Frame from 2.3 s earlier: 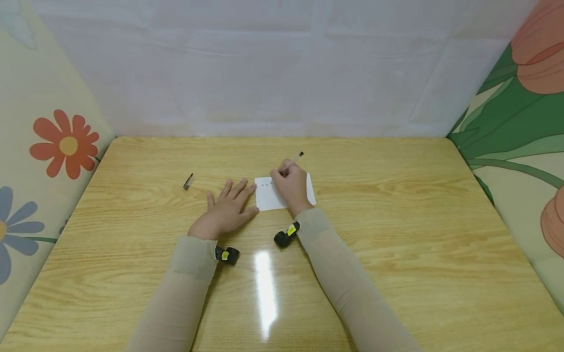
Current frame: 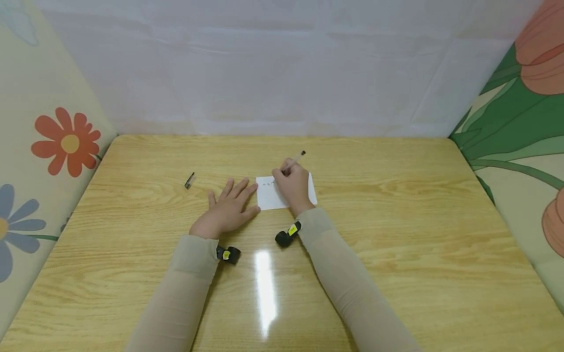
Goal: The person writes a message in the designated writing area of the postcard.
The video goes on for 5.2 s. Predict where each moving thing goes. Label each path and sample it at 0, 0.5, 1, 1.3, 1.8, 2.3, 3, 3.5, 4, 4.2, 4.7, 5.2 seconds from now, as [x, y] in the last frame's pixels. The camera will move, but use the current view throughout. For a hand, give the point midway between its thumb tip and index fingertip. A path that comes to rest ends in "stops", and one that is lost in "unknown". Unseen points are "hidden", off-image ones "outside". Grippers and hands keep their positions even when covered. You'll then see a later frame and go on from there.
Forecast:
clear pen with black end: [288, 167] [289, 168] [288, 167] [288, 167] [288, 168] [288, 167] [288, 168] [288, 168] [287, 167] [290, 168] [303, 165] [292, 167]

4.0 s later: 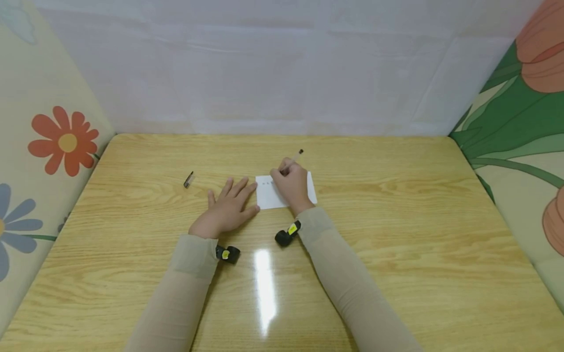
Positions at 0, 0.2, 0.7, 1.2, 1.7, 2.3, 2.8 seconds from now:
clear pen with black end: [286, 166] [289, 167] [303, 164] [291, 166] stops

